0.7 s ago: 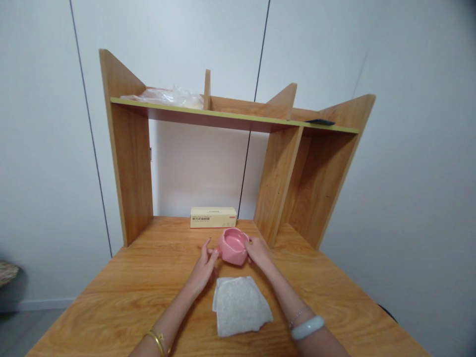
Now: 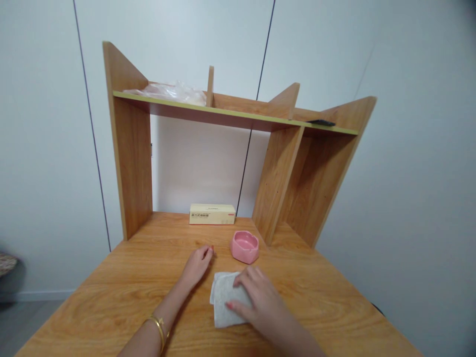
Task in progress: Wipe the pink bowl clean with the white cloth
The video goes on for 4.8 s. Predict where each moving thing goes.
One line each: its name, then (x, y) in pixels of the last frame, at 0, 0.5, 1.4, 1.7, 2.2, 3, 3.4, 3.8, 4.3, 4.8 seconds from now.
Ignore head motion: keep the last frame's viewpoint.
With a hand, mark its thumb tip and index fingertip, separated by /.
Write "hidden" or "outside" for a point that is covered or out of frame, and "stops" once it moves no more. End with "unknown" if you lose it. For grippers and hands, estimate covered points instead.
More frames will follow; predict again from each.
white cloth: (229, 299) (249, 288) (255, 293) (244, 290) (182, 261) (189, 271) (190, 276) (188, 305) (188, 298) (194, 289)
left hand: (212, 249)/(215, 258) (216, 252)/(217, 262) (232, 284)/(233, 272) (210, 281)/(215, 274) (150, 260)/(161, 256) (161, 246)/(166, 242) (158, 281)/(165, 274) outside/(138, 347) outside (138, 320)/(142, 303)
right hand: (231, 300)/(234, 287) (274, 271)/(275, 272) (283, 294)/(268, 270) (267, 283)/(259, 279) (211, 262)/(210, 261) (217, 246)/(211, 238) (218, 279)/(216, 273) outside/(225, 351) outside/(239, 356) (240, 328)/(234, 311)

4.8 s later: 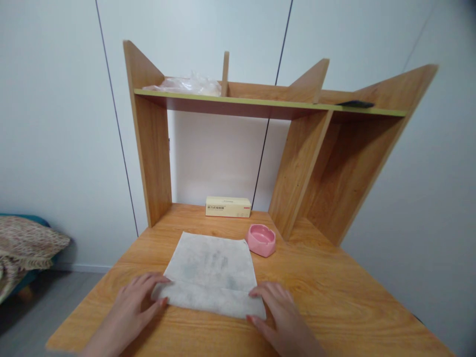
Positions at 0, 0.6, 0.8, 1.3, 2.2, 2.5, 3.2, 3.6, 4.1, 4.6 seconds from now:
white cloth: (211, 275) (216, 285) (214, 284) (219, 297) (192, 287) (190, 287) (268, 275) (268, 276) (275, 277) (271, 277)
left hand: (164, 296)/(167, 282) (169, 281)/(171, 275) (167, 304)/(176, 288) (170, 282)/(177, 273) (162, 310)/(170, 310) (156, 303)/(166, 300) (188, 291)/(200, 285) (255, 282)/(268, 279) (242, 274)/(248, 272) (215, 254)/(219, 254)
right hand: (256, 315)/(250, 299) (261, 288)/(257, 283) (260, 318)/(252, 298) (264, 286)/(263, 287) (175, 271)/(180, 257) (185, 327)/(187, 302) (278, 261)/(266, 251) (266, 248)/(262, 250) (250, 246)/(242, 238) (220, 261)/(210, 240)

